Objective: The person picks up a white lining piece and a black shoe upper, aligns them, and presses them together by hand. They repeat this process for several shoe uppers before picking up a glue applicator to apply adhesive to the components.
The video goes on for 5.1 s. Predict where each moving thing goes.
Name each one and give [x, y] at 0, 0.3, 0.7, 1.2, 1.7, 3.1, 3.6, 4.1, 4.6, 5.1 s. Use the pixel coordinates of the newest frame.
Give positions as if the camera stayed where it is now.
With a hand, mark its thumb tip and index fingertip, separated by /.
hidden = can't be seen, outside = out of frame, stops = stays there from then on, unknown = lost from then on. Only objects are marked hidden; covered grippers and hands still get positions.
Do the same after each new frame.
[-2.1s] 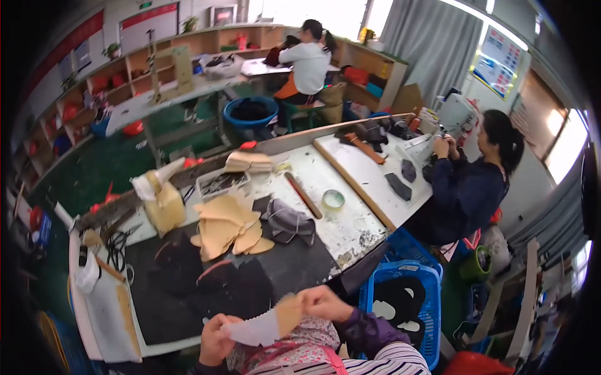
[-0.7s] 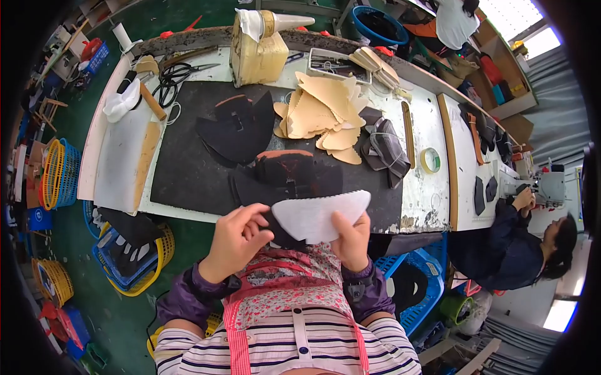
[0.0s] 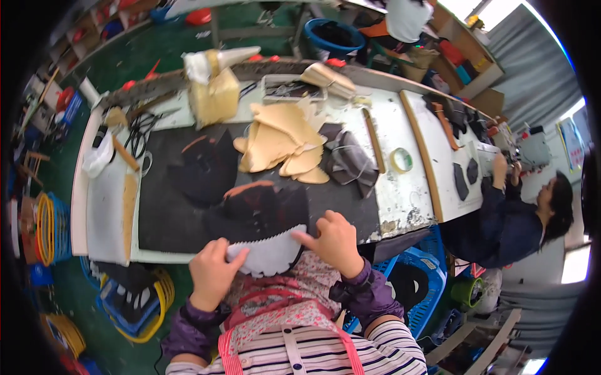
white serrated lining piece: [269, 253] [253, 247] hidden hidden hidden hidden hidden hidden hidden hidden
white serrated lining piece: hidden hidden hidden [309, 122] [337, 143] [284, 270] [296, 259] [269, 255] stops
black shoe upper: [204, 169] [213, 160] hidden hidden hidden [259, 217] stops
left hand: [241, 250]/[226, 254] [199, 193]/[195, 180] [215, 190]/[218, 178] [190, 163]/[187, 155] [255, 276]/[259, 276] [232, 249]/[239, 250] [273, 279]/[281, 262] [242, 255]/[237, 258] [214, 227]/[202, 222] [202, 202]/[202, 190]
right hand: [305, 229]/[317, 227] [304, 142]/[303, 141] [280, 126]/[280, 125] [308, 152]/[314, 150] [337, 188]/[330, 190] [364, 250]/[365, 251] [305, 269]/[315, 255] [290, 249]/[295, 244] [316, 157]/[327, 161] [299, 136]/[303, 133]

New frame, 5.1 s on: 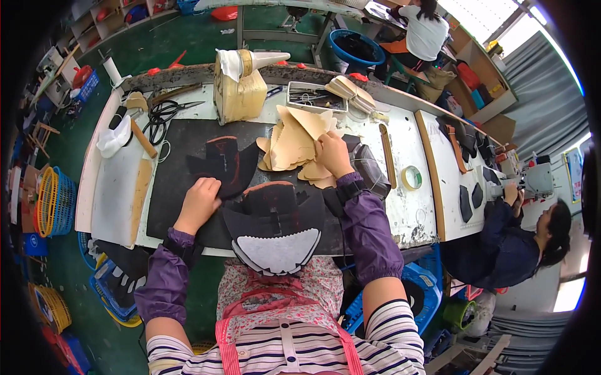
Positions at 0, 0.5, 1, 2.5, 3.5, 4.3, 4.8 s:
white serrated lining piece: hidden hidden hidden [316, 166] [333, 256] [309, 272] [337, 244]
black shoe upper: [224, 168] [273, 218] [276, 210] hidden [274, 212] stops
tan backing paper: hidden hidden hidden [316, 166] [345, 245] [345, 270] hidden
left hand: [216, 195]/[218, 183] [257, 261]/[269, 251] [308, 251]/[309, 227] [297, 142]/[297, 125] [312, 282]/[314, 266] [283, 258]/[283, 262] [291, 264]/[295, 260]
right hand: [317, 143]/[321, 141] [328, 181]/[333, 181] [325, 176]/[330, 181] [344, 186]/[349, 182] [316, 272]/[316, 274] [358, 271]/[362, 276] [348, 278]/[354, 272]

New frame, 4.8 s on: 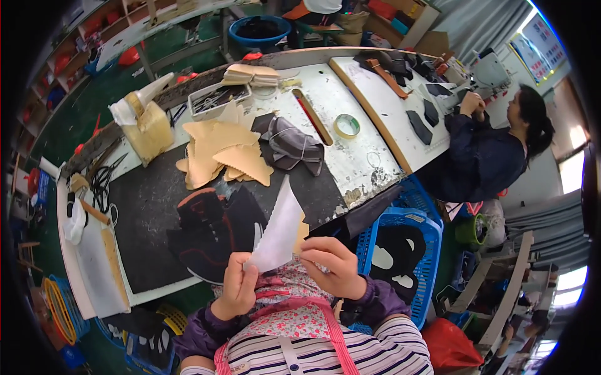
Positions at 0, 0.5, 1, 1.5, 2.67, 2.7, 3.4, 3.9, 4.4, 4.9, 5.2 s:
white serrated lining piece: [280, 231] [274, 233] [262, 238] [240, 253] [236, 258] [236, 257] [202, 284] [208, 285] [207, 291] stops
black shoe upper: [212, 232] [212, 232] [212, 232] [212, 232] [212, 232] [212, 232] [194, 252] [200, 251] [203, 257] stops
stack of black shoe uppers: [218, 238] [218, 238] [218, 238] [218, 238] [218, 238] [218, 238] [198, 260] [203, 259] [205, 265] stops
yellowed glue container: [147, 132] [147, 132] [147, 132] [147, 132] [147, 132] [147, 132] [147, 132] [158, 133] [170, 138] stops
cone-shaped glue applicator: [150, 92] [150, 92] [150, 92] [150, 92] [150, 92] [150, 92] [150, 92] [164, 88] [155, 129] [157, 162] [156, 164]
left hand: [249, 267]/[252, 262] [253, 263]/[255, 253] [222, 263]/[224, 255] [227, 290]/[222, 271] [214, 268]/[197, 273] [212, 267]/[196, 271] [174, 275]/[162, 259] [179, 270]/[163, 256] [137, 262]/[131, 261] [137, 266]/[128, 270] [142, 276]/[137, 276]
right hand: [304, 260]/[305, 252] [297, 245]/[294, 238] [328, 239]/[328, 234] [253, 270]/[252, 263] [263, 233]/[274, 221] [264, 232]/[275, 221] [228, 223]/[239, 212] [158, 74]/[158, 80] [148, 137]/[156, 119] [145, 171]/[151, 153] [209, 147]/[217, 129]

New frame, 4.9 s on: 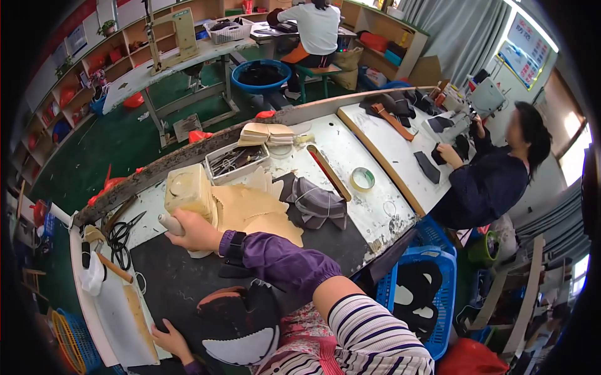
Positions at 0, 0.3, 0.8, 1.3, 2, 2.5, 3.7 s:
white serrated lining piece: [240, 348] [240, 348] [257, 349] [258, 346] [252, 342] [253, 343] [260, 336]
black shoe upper: [235, 317] [235, 317] [241, 319] [250, 316] [254, 312] [252, 312] [254, 307]
stack of black shoe uppers: [237, 324] [237, 324] [246, 326] [253, 323] [255, 320] [252, 319] [256, 314]
cone-shaped glue applicator: [180, 228] [181, 231] [181, 231] [181, 231] [181, 231] [192, 232] [206, 208]
tied bundle of grey pieces: [316, 202] [316, 202] [332, 209] [331, 220] stops
pile of tan-backed lining pieces: [252, 212] [252, 212] [252, 212] [254, 208] [270, 201] [272, 194] [272, 194]
left hand: [162, 320]/[151, 323] [168, 331]/[162, 330] [225, 342]/[198, 327] [227, 328]/[197, 312] [224, 316]/[193, 301] [208, 255]/[174, 226] [279, 353]/[256, 331]
right hand: [168, 236]/[172, 217] [233, 213]/[240, 195] [335, 215]/[347, 194] [255, 231]/[245, 216] [262, 236]/[249, 214] [175, 219]/[179, 220] [196, 222]/[198, 210]

